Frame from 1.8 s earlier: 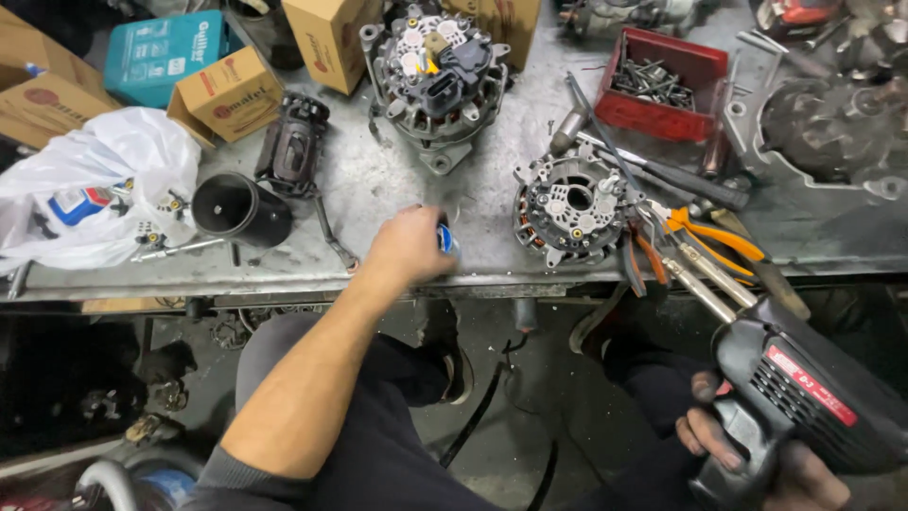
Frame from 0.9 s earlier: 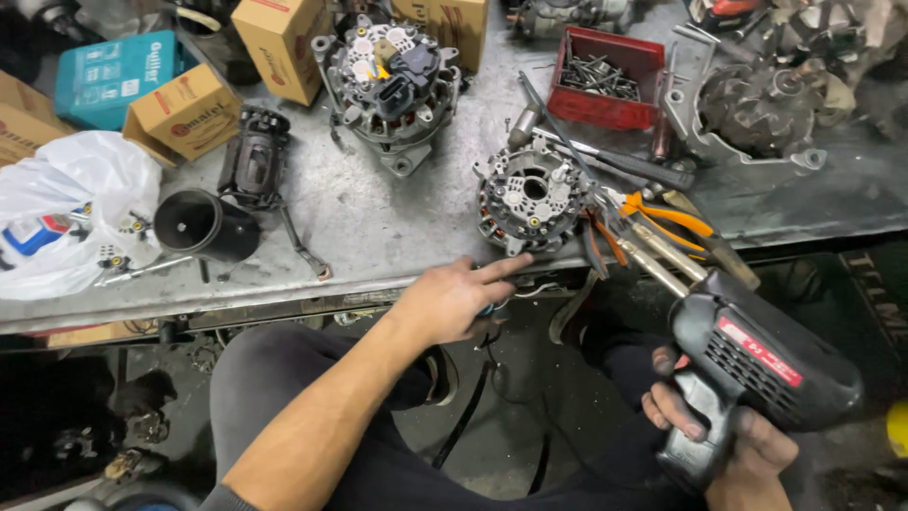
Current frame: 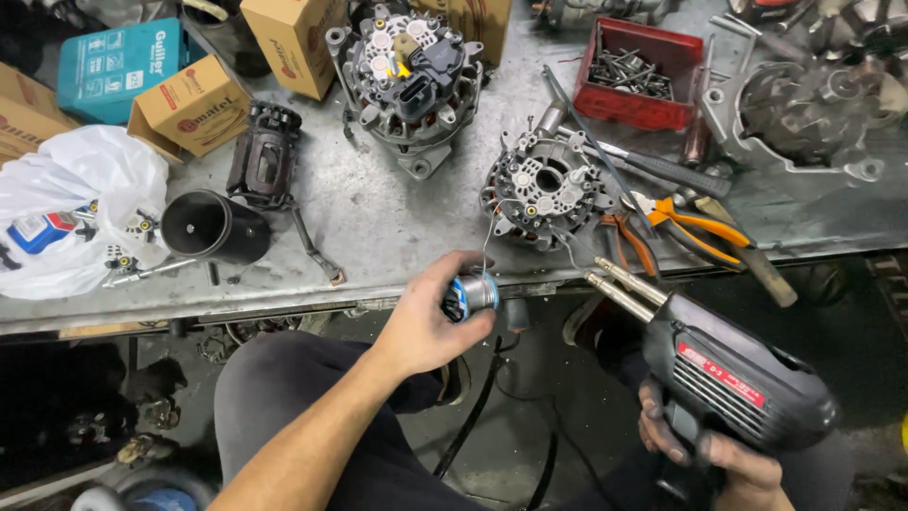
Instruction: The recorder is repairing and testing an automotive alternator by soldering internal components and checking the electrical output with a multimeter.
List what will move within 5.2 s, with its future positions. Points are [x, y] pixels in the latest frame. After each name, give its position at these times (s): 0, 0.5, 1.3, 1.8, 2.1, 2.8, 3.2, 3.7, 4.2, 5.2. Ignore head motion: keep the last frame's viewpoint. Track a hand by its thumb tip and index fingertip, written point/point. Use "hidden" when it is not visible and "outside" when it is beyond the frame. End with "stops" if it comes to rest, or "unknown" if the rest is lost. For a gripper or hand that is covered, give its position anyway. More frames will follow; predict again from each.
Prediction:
blue spool of solder wire: [471, 295] [471, 314] [481, 308] [482, 307] [484, 305] stops
left hand: [487, 317]/[482, 261] [489, 324]/[494, 264] [498, 316]/[493, 257] [501, 318]/[496, 257] [502, 317]/[496, 257] [504, 321]/[498, 256] [505, 320]/[498, 258] stops
right hand: [712, 449]/[663, 364] [717, 445]/[659, 360] [712, 444]/[660, 354] [715, 432]/[666, 360] [717, 439]/[670, 359] [722, 419]/[666, 372] [734, 410]/[673, 357] [732, 422]/[663, 373] [727, 444]/[676, 353] [726, 441]/[677, 352]

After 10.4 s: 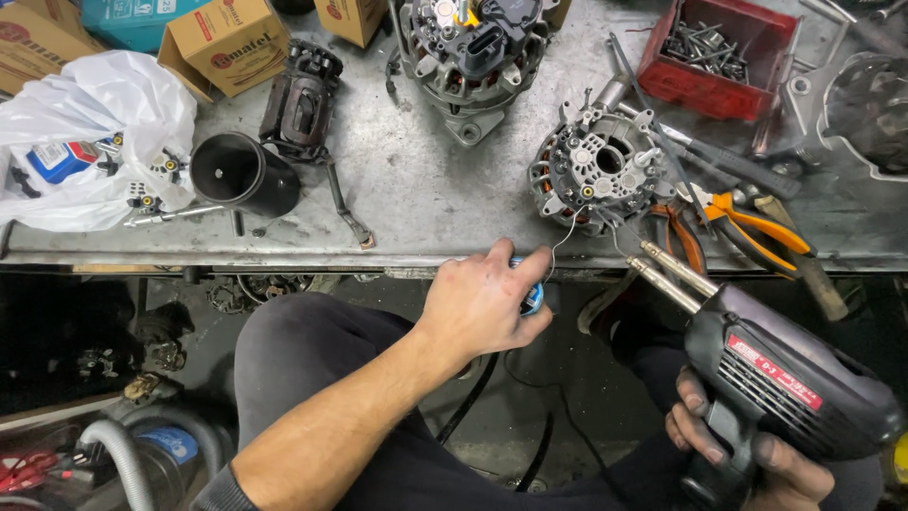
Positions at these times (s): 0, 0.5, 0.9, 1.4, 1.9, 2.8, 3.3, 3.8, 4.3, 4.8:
black soldering gun: [763, 372] [762, 372] [763, 373] [762, 371] [765, 371] [759, 368] [785, 385] [834, 379] [898, 396] [861, 393]
blue spool of solder wire: [531, 295] [531, 295] [533, 295] [534, 295] [533, 295] [533, 293] [523, 286] [554, 298] hidden hidden
left hand: [544, 311]/[542, 254] [545, 311]/[542, 254] [546, 311]/[543, 255] [545, 311]/[543, 256] [544, 312]/[543, 255] [545, 309]/[544, 252] [540, 298]/[541, 238] [562, 317]/[567, 264] [619, 334]/[639, 295] [545, 313]/[552, 276]
right hand: [770, 454]/[717, 355] [773, 453]/[713, 354] [771, 456]/[712, 356] [768, 455]/[710, 354] [773, 454]/[715, 352] [768, 453]/[710, 350] [794, 460]/[713, 359] [848, 471]/[769, 348] outside/[804, 391] [895, 484]/[800, 372]

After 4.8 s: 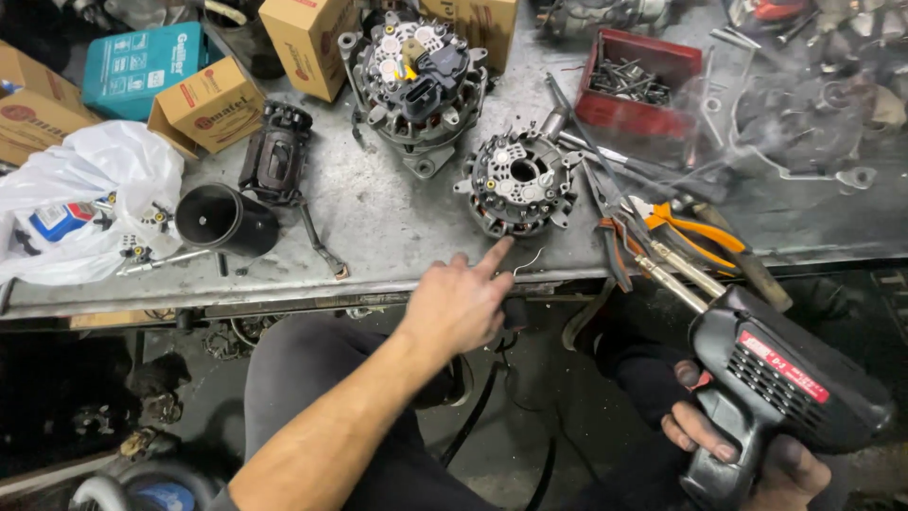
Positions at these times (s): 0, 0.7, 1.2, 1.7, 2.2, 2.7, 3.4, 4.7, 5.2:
black soldering gun: [766, 369] [733, 355] [713, 349] [712, 349] [706, 343] [703, 343] [704, 341] stops
blue spool of solder wire: hidden [466, 253] [469, 278] [438, 267] [438, 272] [438, 272] [441, 275] stops
left hand: [492, 319]/[496, 284] [482, 274]/[470, 226] [475, 266]/[480, 244] [456, 272]/[461, 248] stops
right hand: [797, 448]/[719, 356] [763, 429]/[686, 342] [752, 417]/[683, 335] [738, 420]/[677, 339] [728, 411]/[672, 333] [726, 411]/[672, 331] [727, 411]/[674, 331] [723, 404]/[668, 329] [723, 401]/[668, 327]

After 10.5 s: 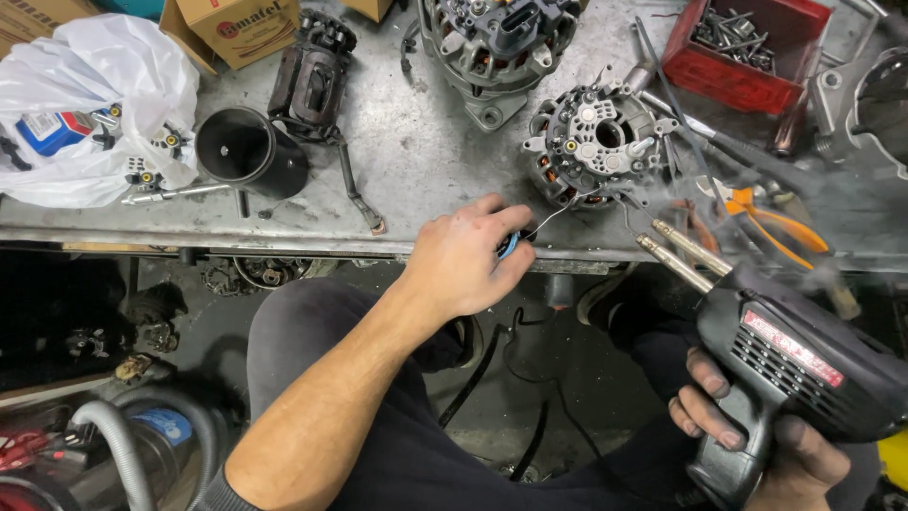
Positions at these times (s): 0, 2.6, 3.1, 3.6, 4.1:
black soldering gun: [777, 351] outside [879, 405] stops
blue spool of solder wire: [508, 246] hidden [478, 204] [527, 229] [515, 226]
left hand: [526, 253]/[525, 221] [472, 216]/[460, 155] [481, 165]/[494, 165] [510, 215]/[567, 199] [503, 184]/[543, 190]
right hand: [799, 432]/[733, 340] outside/[804, 454] [894, 507]/[788, 393] [906, 501]/[802, 372] outside/[809, 367]

